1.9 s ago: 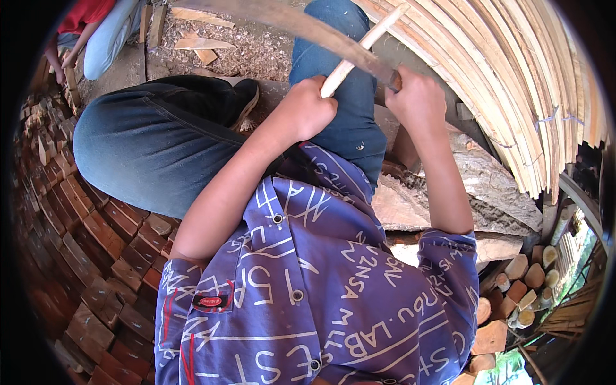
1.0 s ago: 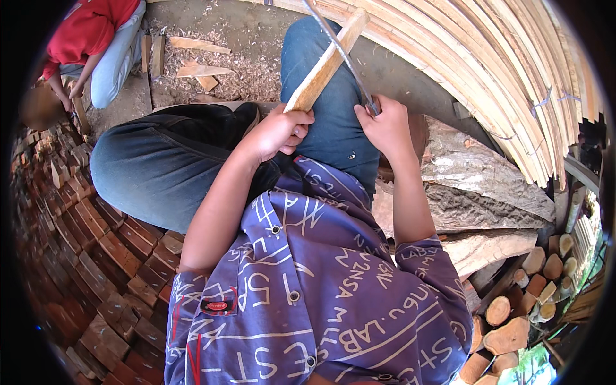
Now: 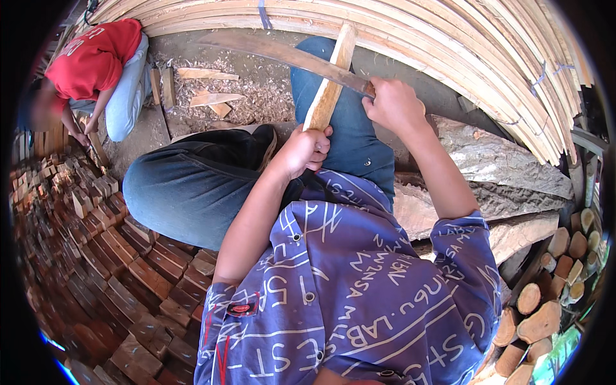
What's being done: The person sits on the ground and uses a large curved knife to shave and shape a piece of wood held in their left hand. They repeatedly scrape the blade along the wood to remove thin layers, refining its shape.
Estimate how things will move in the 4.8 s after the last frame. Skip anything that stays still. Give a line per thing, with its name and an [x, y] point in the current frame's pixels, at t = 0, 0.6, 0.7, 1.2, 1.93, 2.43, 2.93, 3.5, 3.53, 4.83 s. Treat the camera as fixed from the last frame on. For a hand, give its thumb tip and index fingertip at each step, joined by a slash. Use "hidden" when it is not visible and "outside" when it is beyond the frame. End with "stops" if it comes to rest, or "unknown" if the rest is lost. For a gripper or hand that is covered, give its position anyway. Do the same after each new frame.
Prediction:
large curved knife with wooden handle: [303, 61] [302, 73] [293, 85] [289, 97] [330, 51] [427, 49] [307, 68] [379, 30] [380, 31] [368, 48]
left hand: [327, 145]/[329, 135] [323, 143]/[327, 134] [322, 144]/[325, 135] [323, 143]/[326, 134] [325, 137]/[328, 130] [320, 146]/[322, 135] [320, 125]/[317, 134] [325, 134]/[321, 141] [325, 133]/[322, 140] [325, 147]/[327, 140]
right hand: [368, 100]/[376, 93] [372, 109]/[382, 100] [370, 108]/[378, 99] [376, 106]/[379, 102] [396, 90]/[401, 86] [435, 85]/[439, 90] [362, 117]/[370, 118] [406, 77]/[411, 78] [405, 80]/[410, 82] [399, 95]/[402, 98]

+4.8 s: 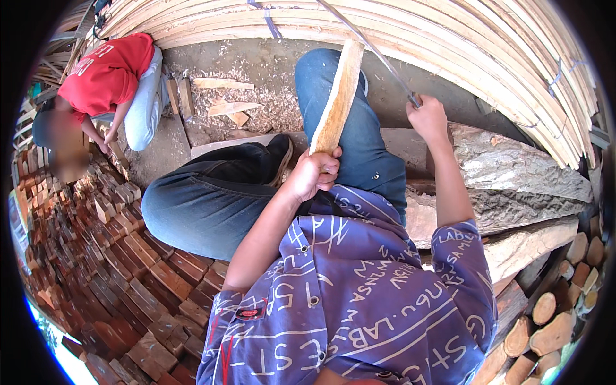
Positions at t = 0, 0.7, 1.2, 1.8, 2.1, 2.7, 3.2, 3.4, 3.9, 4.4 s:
large curved knife with wooden handle: [377, 54] [308, 78] [317, 71] [321, 68] [320, 77] [396, 21] [385, 55] [377, 54] [367, 54] [296, 130]
pale curved piece of wood: [339, 101] [338, 103] [339, 104] [337, 105] [339, 110] [340, 107] [342, 109] [337, 116] [338, 109] [342, 109]
left hand: [334, 161]/[336, 155] [337, 158]/[341, 150] [343, 160]/[344, 152] [341, 156]/[340, 152] [341, 161]/[342, 155] [343, 168]/[344, 159] [340, 153]/[330, 164] [337, 170]/[312, 168] [331, 162]/[309, 152] [333, 162]/[315, 150]
right hand: [411, 103]/[416, 105] [389, 87]/[393, 80] [395, 96]/[399, 89] [398, 92]/[401, 86] [399, 94]/[403, 89] [431, 70]/[436, 69] [396, 122]/[407, 132] [393, 121]/[406, 131] [396, 127]/[405, 140] [359, 148]/[385, 132]

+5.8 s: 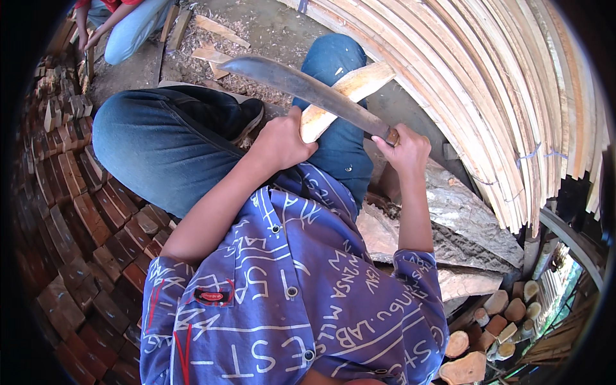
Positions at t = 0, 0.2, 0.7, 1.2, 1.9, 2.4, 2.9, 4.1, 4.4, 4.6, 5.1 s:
large curved knife with wooden handle: [320, 94] [400, 72] [296, 89] [320, 96] [394, 74] [410, 81] [370, 69] [370, 76] [366, 75] [352, 84] [358, 82]
left hand: [308, 143]/[294, 120] [309, 143]/[292, 123] [308, 144]/[292, 118] [309, 143]/[292, 120] [312, 144]/[296, 124] [295, 149]/[303, 119] [296, 136]/[295, 116] [310, 140]/[306, 122] stops
right hand: [373, 135]/[398, 137] [410, 131]/[426, 139] [362, 127]/[373, 127] [395, 129]/[396, 123] [383, 136]/[386, 140] [378, 139]/[380, 145] [379, 131]/[384, 137] [382, 145]/[387, 144] stops

